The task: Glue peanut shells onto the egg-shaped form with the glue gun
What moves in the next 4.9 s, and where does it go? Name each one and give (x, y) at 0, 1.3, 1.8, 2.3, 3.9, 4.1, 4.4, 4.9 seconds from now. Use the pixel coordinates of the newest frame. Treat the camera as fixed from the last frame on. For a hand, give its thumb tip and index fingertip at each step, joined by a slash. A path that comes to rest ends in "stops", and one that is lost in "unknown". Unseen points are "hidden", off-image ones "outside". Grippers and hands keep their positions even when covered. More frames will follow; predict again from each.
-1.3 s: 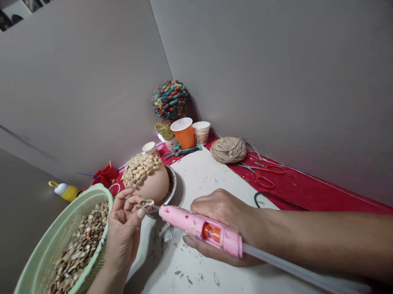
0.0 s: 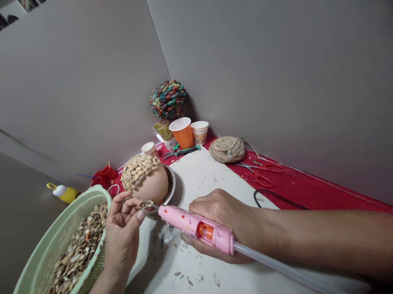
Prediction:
pink hot glue gun: (198, 227) (208, 143) (165, 145) (148, 145) (153, 146) stops
peanut shell half: (147, 205) (95, 216) (103, 208) (134, 200) (143, 182) stops
left hand: (142, 208)/(131, 193) (93, 219)/(81, 207) (101, 212)/(91, 205) (127, 206)/(116, 203) (141, 195)/(145, 186) (140, 194)/(144, 186) (138, 192)/(141, 186) (139, 189)/(141, 185)
right hand: (186, 236)/(204, 233) (174, 155)/(184, 165) unknown

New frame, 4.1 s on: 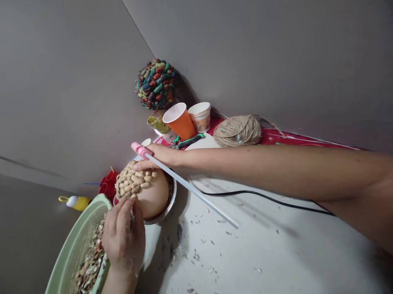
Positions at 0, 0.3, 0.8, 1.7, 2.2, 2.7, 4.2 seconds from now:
pink hot glue gun: (142, 151) (143, 151) (143, 151) (141, 154) (141, 154) (140, 155) (143, 132)
peanut shell half: (133, 197) (133, 196) (133, 195) (132, 205) stops
left hand: (136, 207)/(136, 200) (134, 205)/(133, 200) (135, 202)/(133, 200) (130, 207)/(101, 195) (132, 203)/(110, 189) (132, 203)/(111, 189) (45, 271)/(11, 273)

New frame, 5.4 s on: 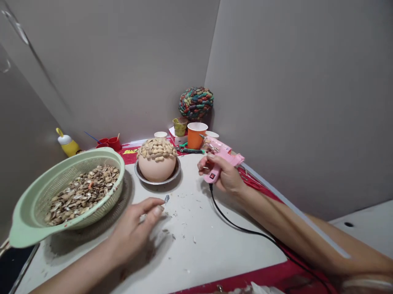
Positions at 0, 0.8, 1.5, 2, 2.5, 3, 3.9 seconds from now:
pink hot glue gun: (221, 156) (216, 161) (214, 165) (213, 165) (212, 165) (209, 165) (208, 166)
green colander of peanut shells: (74, 194) (74, 194) (74, 194) (86, 189) (93, 206) (92, 211) (92, 211)
left hand: (158, 210)/(165, 202) (191, 253)/(188, 217) (23, 165)/(21, 161) (105, 173)/(100, 168) (87, 189)/(95, 180) (84, 185)/(84, 185) (93, 184)/(93, 185)
right hand: (206, 154)/(205, 164) (203, 162)/(202, 171) (200, 164)/(200, 173) (199, 164)/(199, 175) (198, 164)/(199, 175) (196, 165)/(199, 173) (195, 166)/(197, 178)

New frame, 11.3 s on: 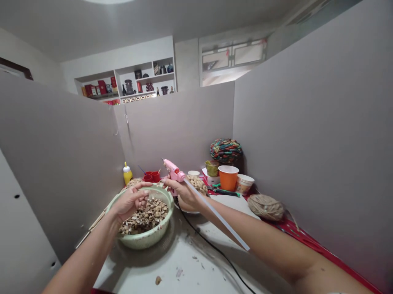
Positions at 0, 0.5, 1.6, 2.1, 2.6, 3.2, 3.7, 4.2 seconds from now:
pink hot glue gun: (174, 171) hidden (178, 182) (178, 186) (179, 183) (179, 182) (182, 180) (185, 181)
left hand: (150, 192)/(152, 185) (143, 197)/(146, 181) (145, 175)/(152, 174) (136, 169)/(149, 172) (148, 193)/(145, 187) (164, 195)/(163, 191) (162, 192)/(160, 188) (170, 188)/(167, 185)

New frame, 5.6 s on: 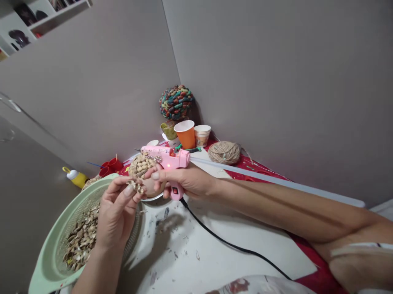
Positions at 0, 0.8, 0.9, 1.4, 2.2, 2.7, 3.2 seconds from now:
pink hot glue gun: (168, 158) (168, 153) (172, 142) (191, 119) (212, 110) (183, 138) (172, 138)
peanut shell piece: (138, 186) (158, 168) (161, 153) (170, 134) (177, 143) (166, 175) (156, 160)
left hand: (133, 187)/(131, 180) (151, 187)/(160, 200) (136, 187)/(139, 210) (4, 163)/(22, 182) (112, 290)/(119, 268) outside (148, 172)/(150, 169)
right hand: (148, 176)/(151, 180) (148, 176)/(160, 177) (151, 164)/(163, 164) (165, 139)/(179, 139) (173, 142)/(189, 140) (166, 177)/(174, 174) (164, 164)/(169, 164)

